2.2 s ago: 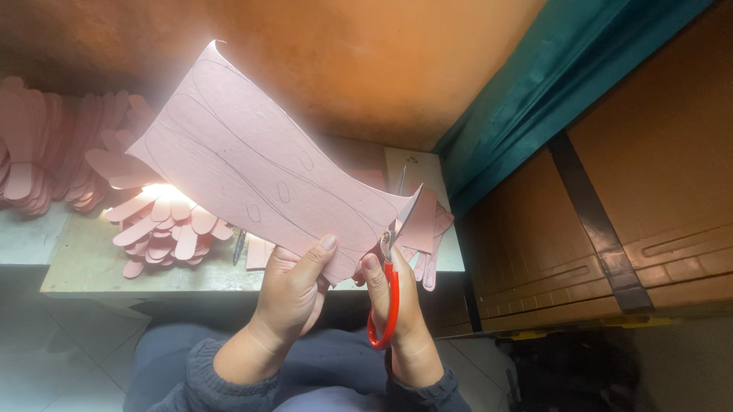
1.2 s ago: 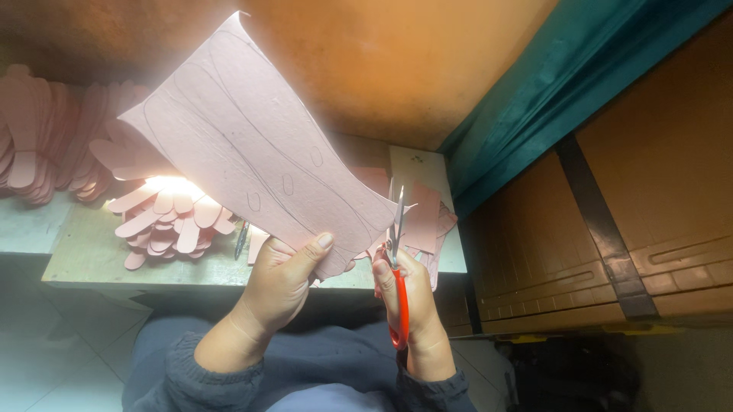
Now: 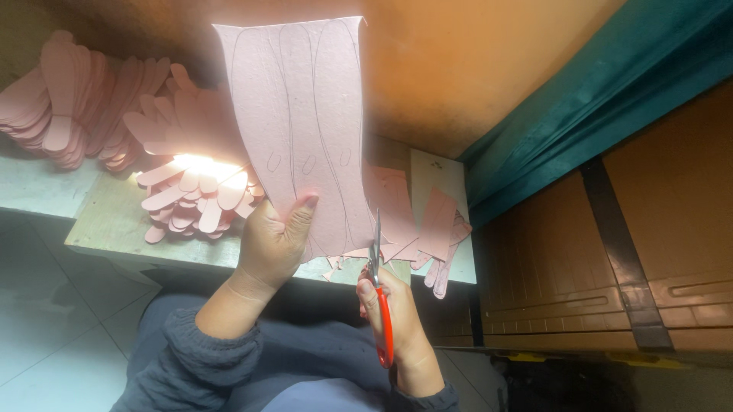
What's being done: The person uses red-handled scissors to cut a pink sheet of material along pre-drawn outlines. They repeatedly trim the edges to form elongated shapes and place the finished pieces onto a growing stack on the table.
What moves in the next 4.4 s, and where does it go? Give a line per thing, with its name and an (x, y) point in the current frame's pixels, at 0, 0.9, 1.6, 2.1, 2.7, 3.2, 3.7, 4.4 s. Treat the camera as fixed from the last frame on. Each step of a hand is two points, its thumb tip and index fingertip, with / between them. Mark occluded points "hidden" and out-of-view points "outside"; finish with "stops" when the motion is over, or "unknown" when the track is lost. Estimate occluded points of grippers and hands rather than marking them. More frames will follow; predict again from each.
pink sheet with drawn outlines: (304, 137) (312, 145) (327, 155) (317, 159) (330, 172) (335, 178) (333, 178) (328, 180)
red-handled scissors: (378, 286) (378, 290) (374, 290) (369, 286) (374, 284) (376, 281) (371, 278) (367, 275)
left hand: (313, 201)/(313, 185) (316, 209)/(321, 196) (319, 218)/(325, 207) (314, 213)/(321, 200) (325, 217)/(329, 203) (331, 221)/(334, 208) (327, 218)/(330, 204) (325, 216)/(330, 203)

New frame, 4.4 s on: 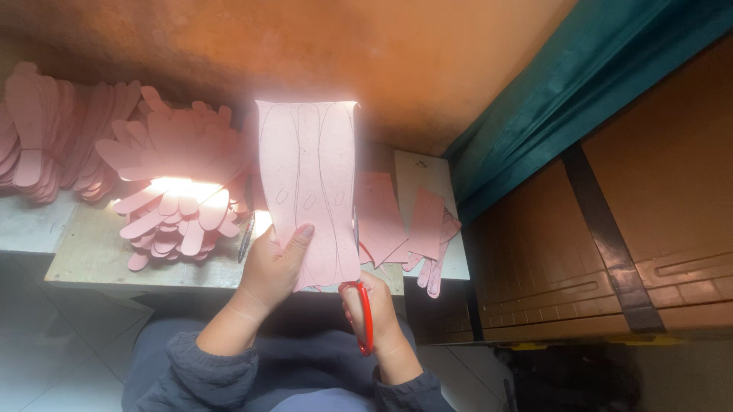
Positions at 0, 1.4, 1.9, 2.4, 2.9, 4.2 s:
pink sheet with drawn outlines: (309, 191) (289, 262) (313, 286) (317, 292) (324, 296) (330, 301)
red-handled scissors: (359, 282) (384, 285) (373, 286) (374, 288) (379, 289) (383, 288)
left hand: (309, 228)/(314, 214) (269, 223)/(275, 202) (299, 250)/(298, 232) (305, 251)/(306, 229) (310, 259)/(310, 241) (316, 265)/(313, 244)
right hand: (345, 285)/(342, 295) (355, 294)/(355, 294) (356, 297)/(347, 295) (350, 292)/(346, 278) (361, 284)/(350, 272) (360, 285)/(352, 277)

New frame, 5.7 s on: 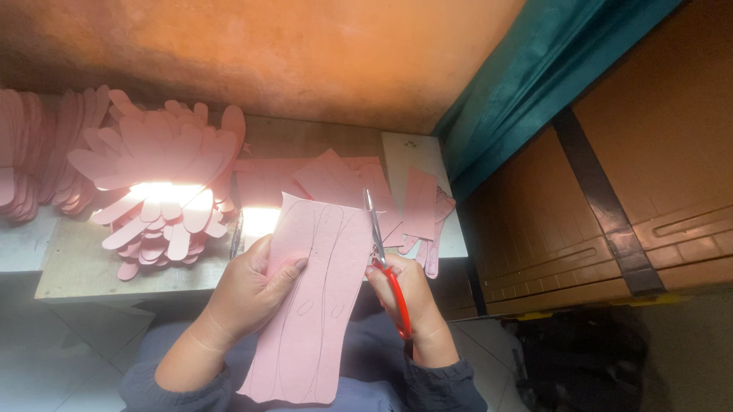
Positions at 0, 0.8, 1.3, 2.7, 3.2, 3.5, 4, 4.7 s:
pink sheet with drawn outlines: (313, 298) (261, 231) (220, 277) (193, 214) (197, 237) (205, 248) (206, 253) (217, 270)
red-handled scissors: (385, 265) (355, 253) (352, 271) (333, 286) (337, 277) stops
left hand: (301, 263)/(300, 242) (282, 257)/(289, 224) (299, 261)/(325, 241) (290, 230)/(301, 213) (297, 239)/(317, 242) (300, 240)/(319, 243) (301, 241)/(310, 226) (306, 249)/(329, 243)
right hand: (372, 269)/(367, 279) (339, 250)/(336, 263) (334, 281)/(327, 283) (312, 300)/(310, 296) (319, 287)/(314, 289) (320, 291)/(316, 289) (322, 291)/(319, 292) (326, 280)/(319, 279)

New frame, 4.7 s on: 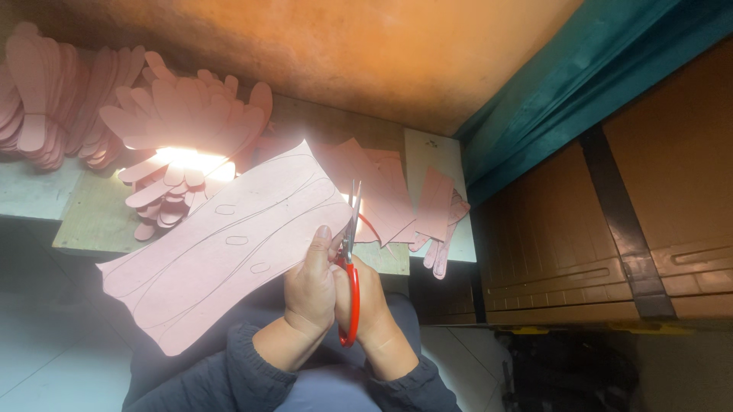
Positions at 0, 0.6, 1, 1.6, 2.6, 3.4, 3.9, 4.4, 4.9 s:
pink sheet with drawn outlines: (231, 243) (229, 214) (242, 193) (241, 188) (265, 160) (323, 70) (322, 88) (344, 100) (334, 96)
red-handled scissors: (349, 263) (357, 267) (362, 271) (362, 270) (361, 282) (354, 251) stops
left hand: (320, 234)/(342, 230) (316, 227)/(326, 213) (322, 229)/(338, 214) (321, 226)/(335, 212) (314, 229)/(329, 221) (330, 158)/(319, 174) (326, 171)/(321, 180) (339, 180)/(327, 191) (333, 175)/(322, 188)
right hand: (336, 267)/(329, 265) (345, 275)/(347, 288) (346, 278)/(348, 282) (348, 278)/(349, 286) (353, 288)/(357, 291) (333, 257)/(329, 256) (338, 266)/(335, 270) stops

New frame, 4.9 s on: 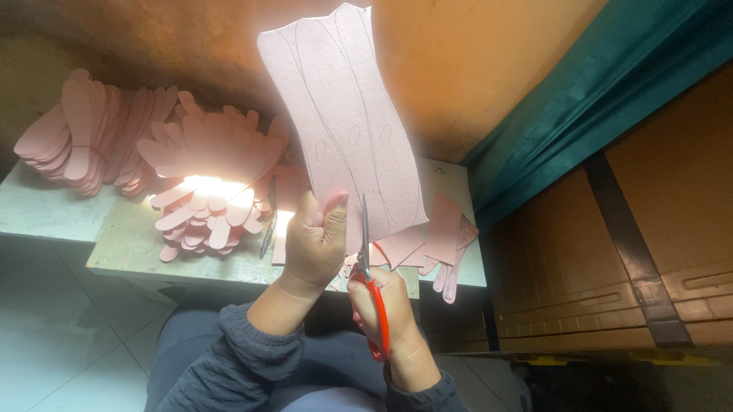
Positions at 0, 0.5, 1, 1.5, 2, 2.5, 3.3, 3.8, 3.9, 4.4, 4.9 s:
pink sheet with drawn outlines: (347, 129) (363, 147) (352, 150) (355, 167) (371, 183) (364, 177) (366, 184) (363, 182) (359, 182) (330, 183) (360, 198)
red-handled scissors: (368, 278) (370, 278) (364, 276) (338, 285) (349, 279) (353, 276) (356, 277) (356, 276) (356, 276) (334, 287) (343, 281)
left hand: (346, 201)/(336, 213) (354, 215)/(350, 215) (339, 206)/(340, 214) (329, 202)/(312, 212) (342, 214)/(338, 217) (340, 213)/(337, 217) (344, 218)/(339, 217) (340, 216)/(336, 214) (338, 217)/(336, 212) (310, 200)/(302, 208) (329, 218)/(319, 232)
right hand: (352, 284)/(348, 294) (356, 284)/(352, 296) (349, 281)/(345, 289) (330, 295)/(320, 309) (339, 288)/(328, 291) (342, 284)/(335, 294) (347, 286)/(341, 303) (345, 285)/(341, 302) (344, 284)/(342, 301) (327, 301)/(320, 316) (335, 289)/(324, 300)

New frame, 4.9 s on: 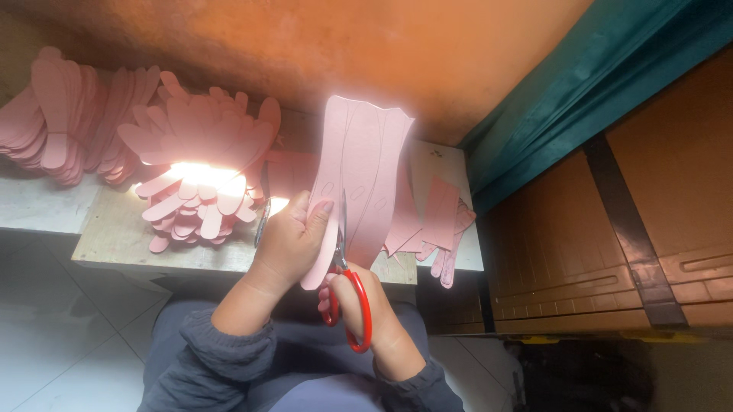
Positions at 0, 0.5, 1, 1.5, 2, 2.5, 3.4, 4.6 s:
pink sheet with drawn outlines: (359, 183) (366, 182) (366, 181) (375, 185) (374, 191) (339, 205) (344, 221) (351, 228)
red-handled scissors: (342, 268) (351, 269) (353, 267) (358, 264) (359, 263) (346, 276) (350, 278) (356, 281)
left hand: (327, 204)/(317, 218) (336, 208)/(325, 220) (336, 207)/(328, 218) (342, 211)/(335, 214) (343, 216)/(343, 218) (310, 186)/(305, 203) (319, 201)/(310, 216) (328, 206)/(323, 223)
right hand: (334, 277)/(323, 288) (340, 274)/(334, 284) (341, 268)/(334, 282) (341, 264)/(336, 276) (345, 263)/(338, 278) (340, 283)/(337, 289) (327, 285)/(328, 289) (331, 283)/(331, 289)

